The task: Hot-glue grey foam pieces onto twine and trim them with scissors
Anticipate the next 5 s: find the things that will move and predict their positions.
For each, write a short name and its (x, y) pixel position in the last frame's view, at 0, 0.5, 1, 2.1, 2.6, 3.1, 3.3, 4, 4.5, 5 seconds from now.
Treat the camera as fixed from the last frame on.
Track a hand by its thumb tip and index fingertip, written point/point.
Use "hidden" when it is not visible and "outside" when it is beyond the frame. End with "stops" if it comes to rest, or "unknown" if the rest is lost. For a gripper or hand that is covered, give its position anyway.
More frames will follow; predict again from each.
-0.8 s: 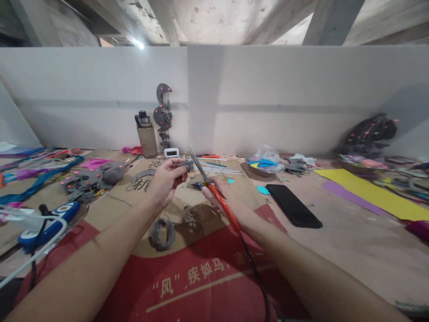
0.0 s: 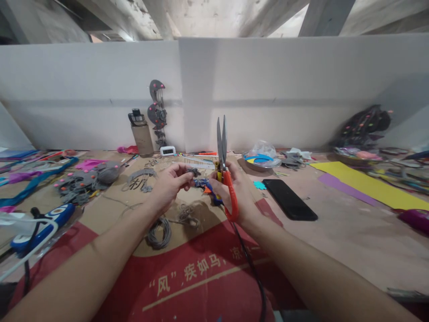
scissors with red and yellow handles: (223, 168) (223, 169) (225, 168) (216, 174) (222, 171) (224, 170) (227, 168) (224, 170) (213, 175) (201, 184)
small grey foam piece: (194, 172) (194, 168) (205, 173) (186, 164) (202, 178) (201, 176) (197, 173) (205, 179) (183, 162) (175, 155)
left hand: (195, 174)/(193, 171) (193, 175)/(195, 169) (201, 181)/(203, 177) (193, 173)/(186, 161) (204, 185)/(201, 172) (203, 184)/(199, 169) (200, 181)/(195, 167) (206, 184)/(204, 179) (184, 165)/(182, 164) (176, 159)/(176, 159)
right hand: (208, 178)/(217, 165) (210, 175)/(215, 166) (209, 174)/(217, 166) (204, 178)/(209, 171) (209, 179)/(216, 167) (209, 178)/(217, 169) (212, 173)/(218, 169) (208, 177)/(216, 169) (205, 177)/(205, 179) (195, 190)/(200, 196)

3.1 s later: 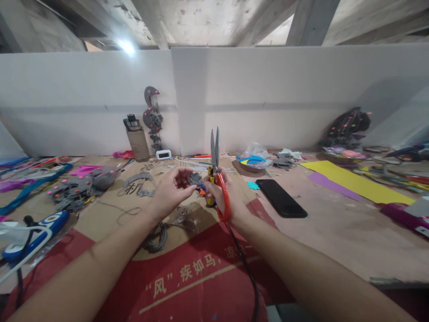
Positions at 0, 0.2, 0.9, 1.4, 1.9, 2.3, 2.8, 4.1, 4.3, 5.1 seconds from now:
scissors with red and yellow handles: (217, 173) (220, 171) (217, 172) (206, 177) (195, 187) (194, 188) (194, 187) (195, 194) (195, 194) (198, 187)
small grey foam piece: (195, 179) (192, 176) (199, 181) (178, 166) (169, 160) (170, 159) (170, 160) (170, 163) (170, 165) (163, 159)
left hand: (197, 186)/(193, 173) (194, 184)/(189, 171) (200, 186)/(199, 182) (178, 169)/(176, 168) (171, 164)/(170, 163) (171, 164)/(171, 162) (170, 163)/(169, 163) (169, 162)/(169, 166) (169, 162)/(169, 166) (168, 161)/(166, 162)
right hand: (202, 180)/(210, 172) (206, 176)/(211, 172) (201, 180)/(209, 172) (199, 180)/(199, 182) (190, 193)/(194, 199) (189, 193)/(193, 199) (189, 194)/(195, 201) (186, 200)/(195, 209) (186, 201)/(194, 207) (203, 192)/(196, 178)

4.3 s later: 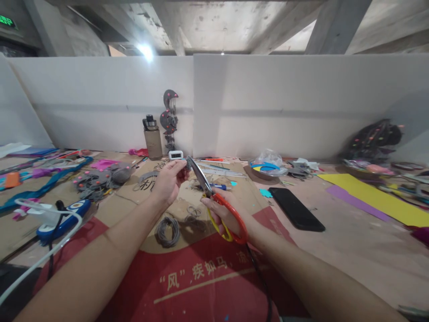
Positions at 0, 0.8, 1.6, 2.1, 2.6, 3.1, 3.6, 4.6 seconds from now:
scissors with red and yellow handles: (211, 194) (213, 188) (215, 185) (215, 184) (215, 184) (216, 184) (217, 182) (217, 181)
small grey foam piece: (188, 164) (182, 158) (183, 160) (183, 161) (185, 162) stops
right hand: (203, 200)/(209, 206) (218, 193)/(212, 179) (224, 190)/(216, 177) (224, 190)/(216, 177) (230, 191)/(218, 177) (229, 192)/(217, 178) (221, 190)/(216, 175) (230, 191)/(218, 175)

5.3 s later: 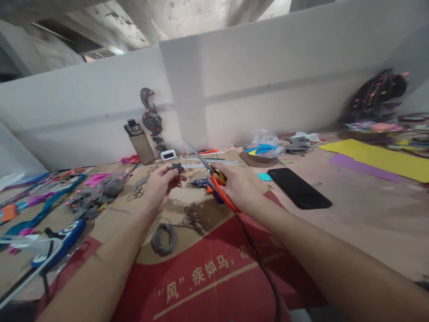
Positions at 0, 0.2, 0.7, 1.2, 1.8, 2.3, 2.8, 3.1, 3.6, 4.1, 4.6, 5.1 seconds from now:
scissors with red and yellow handles: (211, 171) (209, 170) (222, 163) (208, 175) (206, 179) (205, 180) (211, 175) (213, 171) (207, 178) (213, 171) (220, 168) (221, 168)
small grey foam piece: (178, 167) (180, 168) (186, 170) (179, 167) (178, 168) (178, 169) (177, 169) (178, 168) (176, 166) (178, 164) (201, 179) (200, 180)
left hand: (182, 169)/(181, 170) (184, 170)/(183, 173) (188, 173)/(186, 176) (182, 171)/(178, 173) (181, 177)/(182, 175) (180, 177)/(181, 175) (180, 173)/(177, 176) (181, 172)/(182, 170) (179, 168)/(178, 164) (179, 168)/(177, 162) (199, 186)/(200, 179) (205, 190)/(200, 169)
right hand: (213, 179)/(206, 166) (214, 182)/(206, 164) (214, 173)/(213, 162) (203, 185)/(202, 170) (201, 190)/(200, 175) (201, 192)/(198, 177) (204, 182)/(203, 172) (205, 176)/(205, 173) (199, 190)/(199, 178) (203, 179)/(204, 173) (205, 175)/(210, 170) (206, 177)/(210, 166)

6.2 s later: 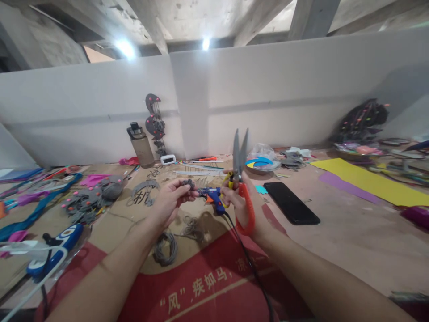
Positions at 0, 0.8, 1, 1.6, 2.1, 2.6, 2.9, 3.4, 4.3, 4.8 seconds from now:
scissors with red and yellow handles: (239, 182) (213, 194) (211, 198) (209, 200) (207, 199) (207, 199) (214, 192) (228, 180) (222, 184) (222, 184)
small grey foam piece: (188, 184) (182, 180) (184, 179) (182, 182) (183, 185) (181, 185) (177, 179) (195, 186) (203, 192) (202, 188)
left hand: (192, 185)/(193, 183) (183, 180)/(181, 180) (186, 182)/(184, 183) (188, 182)/(187, 186) (187, 183)/(186, 187) (183, 183)/(181, 186) (179, 181)/(179, 182) (195, 189)/(194, 192) (202, 202)/(204, 186) (202, 193)/(200, 189)
right hand: (224, 186)/(226, 173) (208, 206)/(205, 189) (205, 210)/(201, 197) (202, 209)/(200, 203) (203, 211)/(202, 200) (201, 211)/(199, 196) (204, 200)/(203, 188) (215, 190)/(216, 177) (208, 193)/(212, 181) (210, 192)/(213, 181)

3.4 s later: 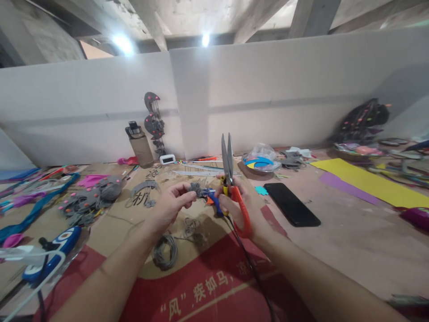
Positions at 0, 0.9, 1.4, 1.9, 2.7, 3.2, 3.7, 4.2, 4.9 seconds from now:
scissors with red and yellow handles: (230, 183) (224, 187) (224, 186) (230, 184) (227, 186) (224, 187) (220, 189) (214, 191) (213, 195)
small grey foam piece: (196, 189) (204, 195) (204, 191) (192, 185) (190, 187) (204, 193) (198, 193) (173, 176) (174, 176)
left hand: (196, 192)/(195, 195) (204, 205)/(206, 188) (203, 196)/(201, 191) (192, 190)/(191, 184) (191, 189)/(187, 188) (199, 193)/(200, 186) (200, 194)/(195, 194) (176, 177)/(173, 178) (177, 179)/(176, 177)

